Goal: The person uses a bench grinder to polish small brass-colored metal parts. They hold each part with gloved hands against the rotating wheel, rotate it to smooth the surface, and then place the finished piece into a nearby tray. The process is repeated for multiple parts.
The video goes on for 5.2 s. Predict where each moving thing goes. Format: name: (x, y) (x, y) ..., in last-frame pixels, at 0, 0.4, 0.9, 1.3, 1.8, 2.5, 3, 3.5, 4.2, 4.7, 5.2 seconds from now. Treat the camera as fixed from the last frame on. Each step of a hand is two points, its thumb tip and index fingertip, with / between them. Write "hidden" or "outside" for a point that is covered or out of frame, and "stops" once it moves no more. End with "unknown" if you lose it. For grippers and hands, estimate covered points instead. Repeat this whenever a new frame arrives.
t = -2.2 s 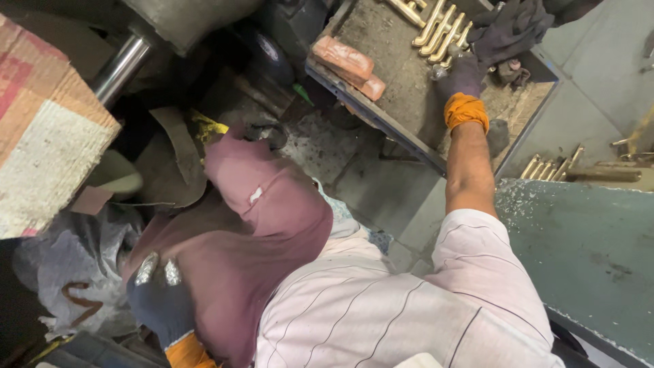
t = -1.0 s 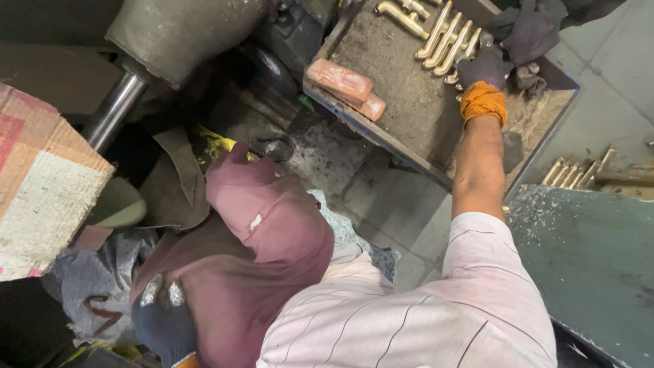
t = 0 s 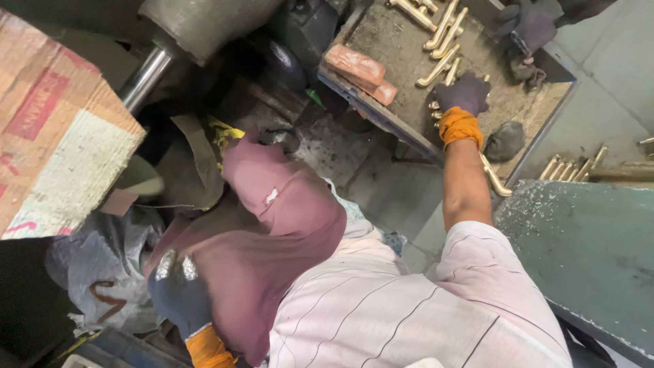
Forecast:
brass lever handle: (413, 13) (413, 13) (413, 13) (413, 13) (413, 13) (413, 13) (413, 13) (413, 13) (413, 13) (413, 13) (400, 4)
brass lever handle: (443, 25) (443, 25) (443, 25) (443, 25) (443, 25) (451, 18) (429, 41) (433, 39) (422, 50) hidden hidden
brass lever handle: (451, 34) (451, 34) (451, 34) (451, 34) (451, 34) (461, 24) (438, 46) (442, 44) (432, 56) hidden hidden
brass lever handle: (439, 66) (428, 73) (428, 73) (438, 63) (434, 67) hidden hidden hidden (422, 98) stops
brass lever handle: (452, 74) (425, 109) stops
brass lever handle: (434, 105) (432, 116) (431, 122) stops
brass lever handle: (437, 116) (430, 131) stops
brass lever handle: (484, 80) (473, 94) (462, 108) (473, 109) stops
right hand: (440, 87)/(464, 76) (455, 97)/(469, 85) (464, 113)/(471, 96) (405, 79)/(409, 66) (408, 95)/(410, 91) (435, 46)/(433, 39) (412, 68)/(414, 65) (416, 67)/(413, 59) (406, 79)/(400, 76) (416, 28)/(425, 5) (412, 26)/(415, 7)

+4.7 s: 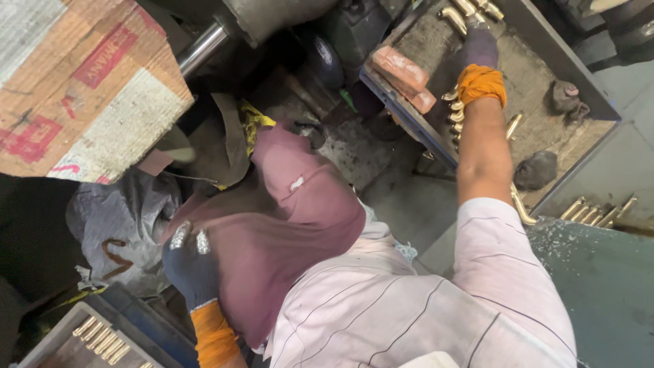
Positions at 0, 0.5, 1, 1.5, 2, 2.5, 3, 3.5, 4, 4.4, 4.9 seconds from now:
brass lever handle: (467, 7) (467, 7) (467, 7) (467, 7) (467, 7) (467, 7) (467, 7) outside (441, 35) (443, 53) (440, 64)
brass lever handle: (454, 19) (443, 13) (441, 25) (447, 35) (448, 75) stops
right hand: (454, 39)/(467, 18) (450, 37)/(456, 20) (459, 29)/(457, 29) (454, 45)/(470, 26) (462, 45)/(468, 42) (440, 56)/(452, 44) (457, 39)/(473, 25) (455, 22)/(476, 7) (451, 46)/(441, 32) (442, 70)/(435, 52) (445, 70)/(437, 54)

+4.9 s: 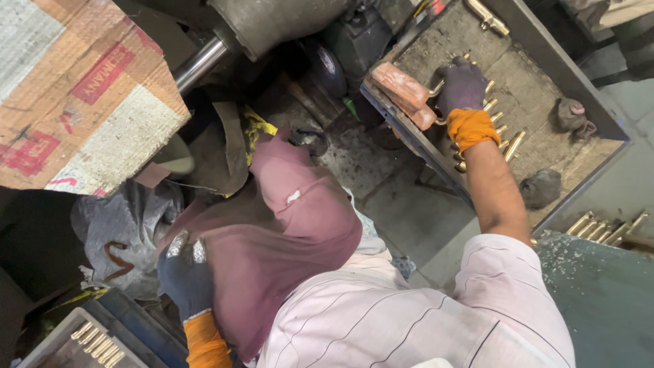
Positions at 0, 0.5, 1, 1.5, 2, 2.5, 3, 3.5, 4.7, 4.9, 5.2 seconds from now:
reddish polishing compound bar: (400, 86) (400, 86) (400, 86) (400, 86) (400, 86) (400, 86) (400, 86) (400, 86) (209, 203) (206, 206) (202, 208)
brass lever handle: (487, 17) (483, 7) (481, 10) (472, 15) (519, 69) (322, 182) (189, 237) (203, 217) (187, 195) stops
left hand: (197, 242)/(186, 235) (201, 243)/(188, 235) (200, 244)/(188, 234) (201, 241)/(189, 233) (192, 247)/(181, 240) (194, 249)/(186, 233) (210, 231)/(197, 220) (189, 223)/(188, 215) (186, 187)/(190, 184) (191, 181)/(193, 179) (194, 180)/(197, 179)
right hand: (445, 92)/(438, 76) (473, 30)/outside (466, 29)/(493, 8) (479, 21)/(482, 21) (508, 62)/(537, 31) (350, 152)/(353, 123) (220, 213)/(216, 194) (320, 123)/(323, 92) (209, 216)/(211, 188) (198, 207)/(209, 192) (195, 209)/(209, 196)

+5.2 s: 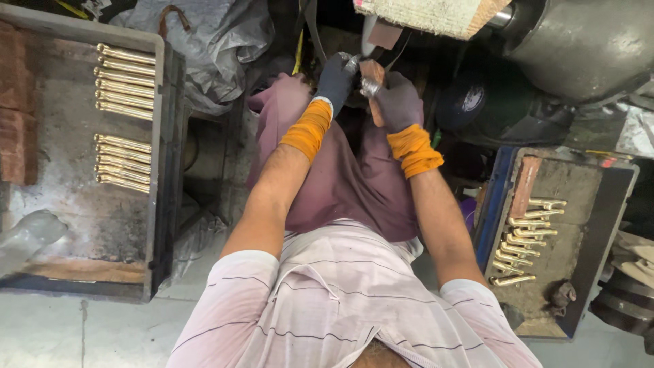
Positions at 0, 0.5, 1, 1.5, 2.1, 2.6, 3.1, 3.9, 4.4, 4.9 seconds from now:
reddish polishing compound bar: (374, 90) (395, 76) (541, 139) (535, 167) stops
brass lever handle: (358, 62) (360, 70) (364, 85) (383, 84) (385, 71) (373, 71) (376, 70) (366, 70) stops
left hand: (356, 60)/(353, 61) (348, 62)/(346, 59) (348, 74)/(347, 70) (359, 75)/(362, 69) (357, 67)/(357, 61) (356, 57)/(353, 63) (353, 58)/(353, 59) (348, 62)/(343, 59) (351, 60)/(349, 63) (354, 65)/(345, 56)
right hand: (370, 84)/(380, 87) (378, 81)/(403, 61) (516, 137)/(542, 131) (508, 114)/(531, 103) (402, 87)/(401, 74) (396, 78)/(389, 79) (389, 86)/(389, 64) (382, 80)/(380, 70) (386, 72)/(383, 71) (388, 67)/(381, 78)

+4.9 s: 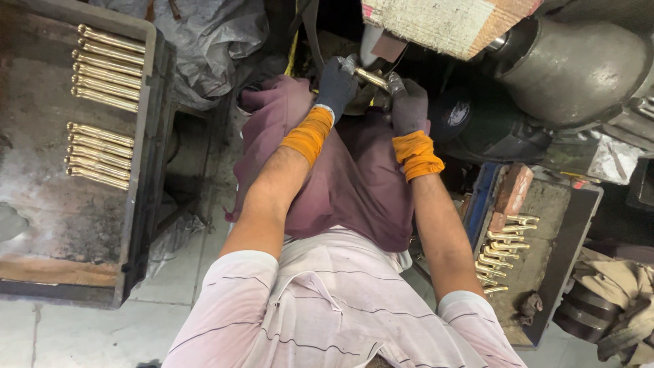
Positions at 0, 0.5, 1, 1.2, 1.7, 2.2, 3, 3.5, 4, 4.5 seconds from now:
left hand: (356, 70)/(348, 60) (356, 58)/(355, 62) (367, 65)/(361, 67) (366, 64)/(363, 63) (361, 60)/(355, 64) (352, 56)/(350, 62) (370, 58)/(369, 46) (365, 54)/(369, 40) (360, 49)/(361, 40) (351, 55)/(347, 50)
right hand: (394, 77)/(386, 87) (401, 72)/(392, 88) (400, 93)/(396, 79) (399, 83)/(393, 72) (393, 82)/(388, 78) (395, 71)/(390, 84) (366, 103)/(365, 92) (354, 99)/(355, 91) (356, 97)/(354, 98) (365, 95)/(360, 100)

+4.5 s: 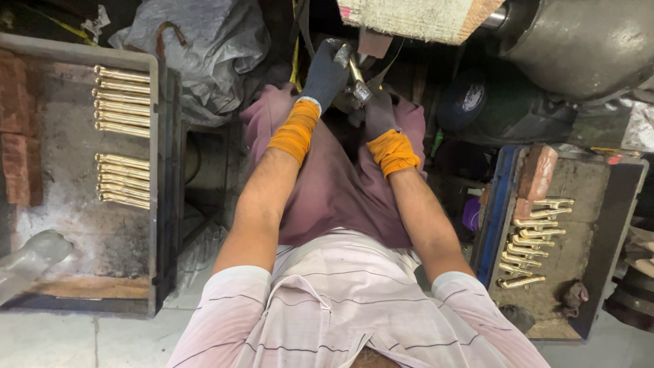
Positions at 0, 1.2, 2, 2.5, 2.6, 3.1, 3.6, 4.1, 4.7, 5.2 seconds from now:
brass lever handle: (356, 74) (408, 88) (393, 54) (369, 62) (371, 61) (373, 52) (375, 55) (373, 57) (369, 57) (368, 54)
left hand: (345, 51)/(341, 47) (389, 96)/(387, 76) (372, 67)/(377, 71) (361, 67)/(367, 78) (362, 66)/(367, 76) (354, 59)/(362, 58) (350, 38)/(352, 40) (350, 48)/(346, 47) (350, 52)/(345, 48) (347, 41)/(346, 44)
right hand: (361, 89)/(357, 94) (420, 107)/(426, 80) (422, 31)/(416, 29) (390, 33)/(383, 29) (393, 32)/(386, 26) (400, 31)/(397, 26) (389, 73)/(394, 53) (388, 68)/(390, 53) (391, 57)/(385, 68) (390, 61)/(386, 52)

